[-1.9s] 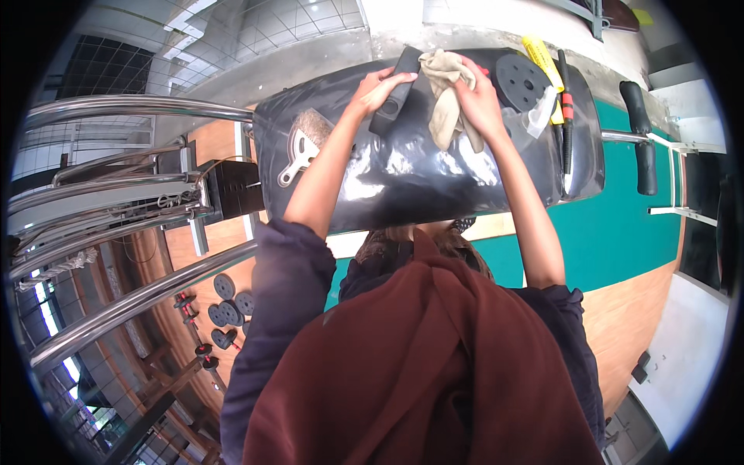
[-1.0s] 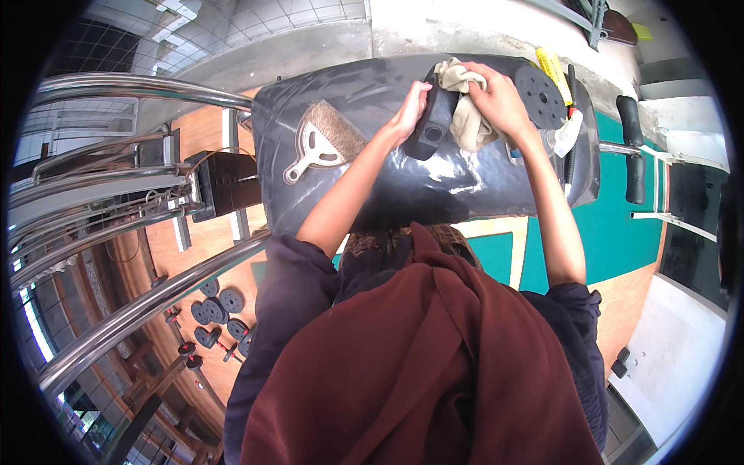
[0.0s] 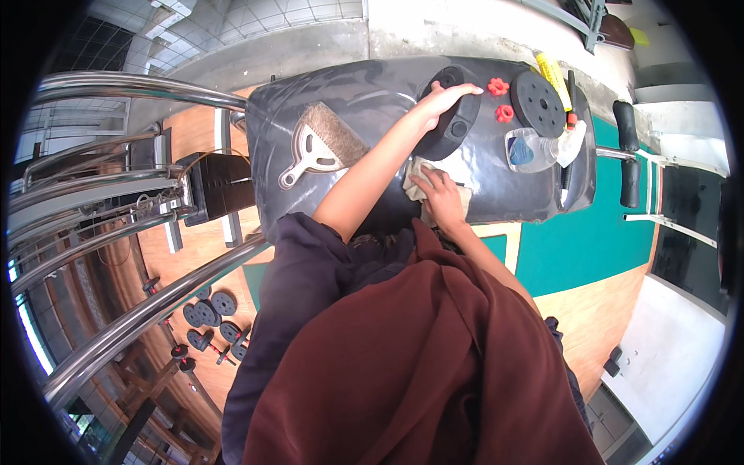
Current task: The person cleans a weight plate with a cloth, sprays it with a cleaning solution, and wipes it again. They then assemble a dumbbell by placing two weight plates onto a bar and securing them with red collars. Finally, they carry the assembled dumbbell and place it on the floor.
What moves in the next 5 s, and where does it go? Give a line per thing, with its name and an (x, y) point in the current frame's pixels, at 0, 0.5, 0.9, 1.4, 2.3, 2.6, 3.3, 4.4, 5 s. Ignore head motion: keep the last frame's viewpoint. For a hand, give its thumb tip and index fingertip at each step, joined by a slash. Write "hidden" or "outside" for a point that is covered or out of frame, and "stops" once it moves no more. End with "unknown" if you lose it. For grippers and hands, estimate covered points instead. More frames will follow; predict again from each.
black weight plate: (448, 115) (449, 115) (443, 113) (434, 109) (433, 93) (420, 92) (414, 97) (429, 120) (416, 201)
beige cloth: (432, 189) (435, 191) (429, 192) (463, 177) (522, 119) (479, 140) (507, 171) (503, 163) (621, 189)
left hand: (479, 92)/(438, 89) (480, 91)/(441, 88) (471, 84)/(454, 89) (461, 76)/(452, 93) (448, 63)/(445, 82) (430, 56)/(437, 76) (419, 53)/(431, 70) (391, 93)/(418, 98) (421, 203)/(421, 160)
right hand: (431, 201)/(414, 177) (435, 201)/(416, 179) (424, 196)/(408, 175) (464, 184)/(456, 160) (430, 158)/(419, 134) (410, 176)/(391, 154) (427, 177)/(430, 137) (450, 150)/(438, 147) (462, 181)/(455, 155)

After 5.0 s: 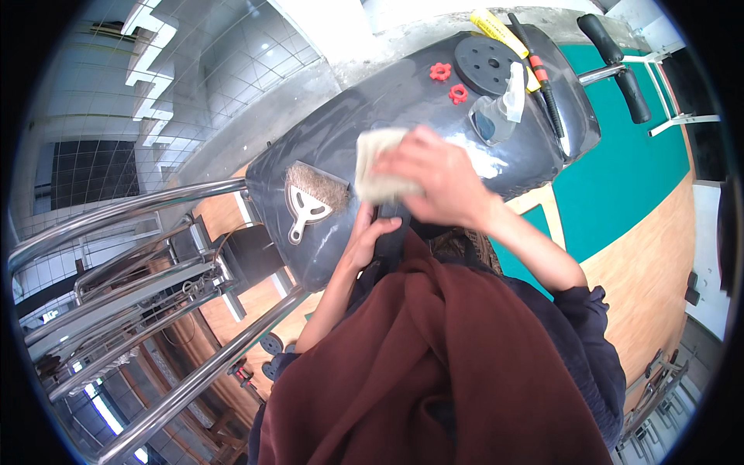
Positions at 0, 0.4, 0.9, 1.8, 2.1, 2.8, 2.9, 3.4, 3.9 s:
black weight plate: (389, 221) (395, 214) (364, 208) (363, 202) (390, 185) (377, 152) (378, 155) (367, 161) (351, 158)
beige cloth: (385, 165) (399, 186) (409, 232) (456, 156) (487, 131) stops
clear spray bottle: (498, 110) (498, 110) (498, 110) (498, 110) (499, 107) (488, 168) (484, 164) (481, 142) (513, 170)
left hand: (391, 222)/(384, 181) (388, 244)/(380, 183) (330, 242)/(358, 205) (310, 237)/(325, 202) (337, 220)/(349, 188) (330, 189)/(345, 150) (335, 190)/(350, 151) (321, 207)/(334, 167) (304, 207)/(314, 166)
right hand: (403, 191)/(378, 175) (416, 121)/(404, 110) (430, 170)/(412, 169) (442, 161)/(467, 124) (478, 101)/(505, 76) (446, 178)/(435, 170) (440, 169)/(431, 165) (444, 129)/(447, 127) (492, 188)/(483, 173)

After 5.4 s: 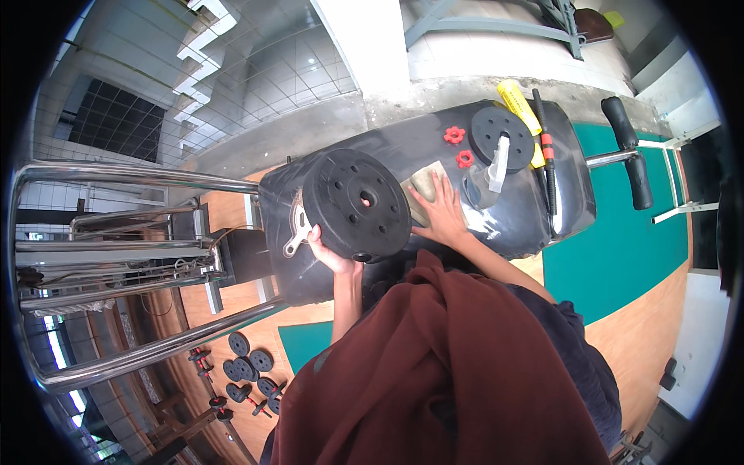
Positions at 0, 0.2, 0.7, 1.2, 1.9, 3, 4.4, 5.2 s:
black weight plate: (357, 205) (357, 205) (370, 201) (363, 177) (370, 186) (384, 210) (414, 187) (419, 202)
beige cloth: (429, 192) (428, 186) (345, 201) (352, 220) (402, 146) (402, 139) (504, 249) (511, 212)
left hand: (312, 226)/(325, 203) (312, 228)/(322, 205) (320, 242)/(342, 203) (310, 216)/(334, 184) (313, 228)/(341, 186) (381, 254)/(369, 197) (440, 215)/(422, 169) (446, 237)/(433, 199)
right hand: (416, 223)/(417, 195) (427, 196)/(420, 180) (367, 192)/(341, 163) (366, 213)/(347, 192) (420, 174)/(407, 140) (400, 151)/(394, 132) (511, 236)/(505, 243) (502, 208)/(523, 187)

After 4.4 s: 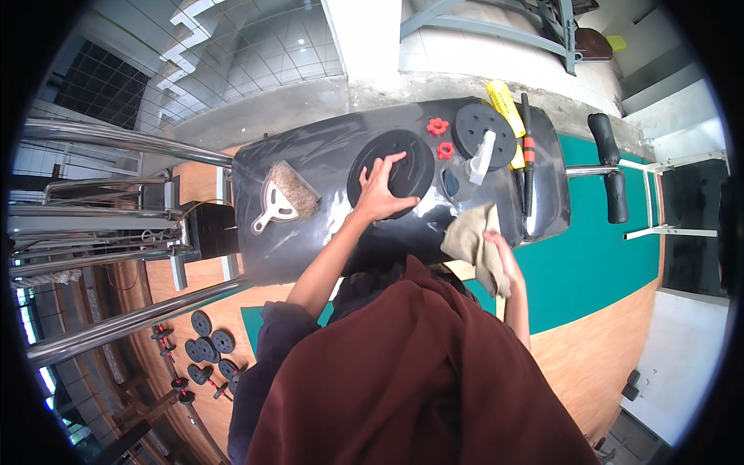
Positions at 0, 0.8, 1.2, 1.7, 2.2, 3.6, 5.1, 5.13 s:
black weight plate: (392, 173) (394, 190) (395, 188) (396, 186) (391, 203) (494, 298) (544, 194) (544, 194)
beige cloth: (477, 244) (486, 210) (488, 199) stops
left hand: (415, 203)/(402, 156) (418, 227)/(409, 188) (378, 225)/(350, 212) (376, 219)/(376, 220) (373, 219)/(381, 215) (470, 292)/(475, 264) (542, 212)/(511, 196) (542, 213)/(511, 196)
right hand: (485, 232)/(478, 239) (478, 204)/(501, 187) (457, 233)/(469, 215) (393, 231)/(373, 183) (379, 242)/(377, 195) (518, 320)/(509, 306) (555, 192)/(556, 198) (556, 192)/(557, 198)

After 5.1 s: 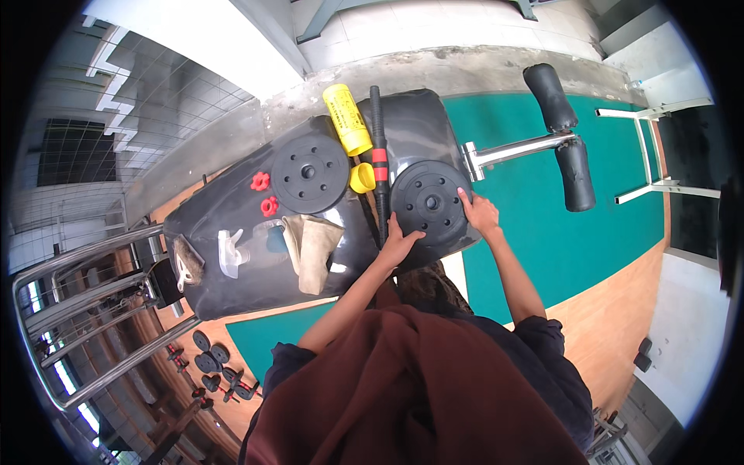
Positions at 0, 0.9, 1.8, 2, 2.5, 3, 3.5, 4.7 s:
black weight plate: (309, 172) (312, 169) (316, 172) (314, 173) (318, 164) (162, 285) (223, 255) (228, 253)
left hand: (421, 232)/(389, 212) (307, 180)/(287, 198) (298, 178)/(301, 181) (296, 176)/(299, 179) (300, 185)/(269, 182) (165, 310)/(147, 281) (223, 269)/(216, 250) (317, 145)/(337, 124)
right hand: (459, 192)/(473, 192) (340, 163)/(358, 146) (338, 178)/(351, 153) (338, 176)/(355, 149) (364, 168)/(380, 140) (226, 301)/(241, 231) (245, 263)/(267, 236) (357, 196)/(375, 180)

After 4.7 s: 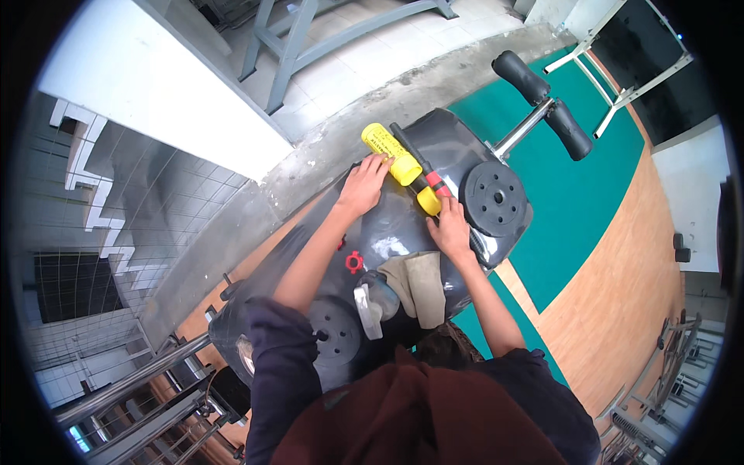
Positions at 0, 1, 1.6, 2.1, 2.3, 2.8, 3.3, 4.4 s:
yellow spray can: (391, 153) (404, 184) (409, 203) (405, 206) (393, 210) (376, 208) (378, 205) (379, 198)
yellow can cap: (429, 201) (449, 205) (462, 204) (454, 216) (435, 231) (401, 235) (402, 234) hidden
left hand: (374, 187)/(389, 159) (418, 211)/(434, 178) (429, 229)/(442, 192) (427, 238)/(443, 195) (406, 243)/(429, 212) (373, 243)/(405, 209) (359, 182)/(328, 172) (323, 339)/(289, 314)
right hand: (429, 220)/(440, 199) (439, 227)/(456, 191) (453, 214)/(464, 188) (443, 229)/(458, 206) (421, 241)/(439, 222) (396, 247)/(414, 228) (395, 245)/(415, 214) (358, 290)/(395, 247)

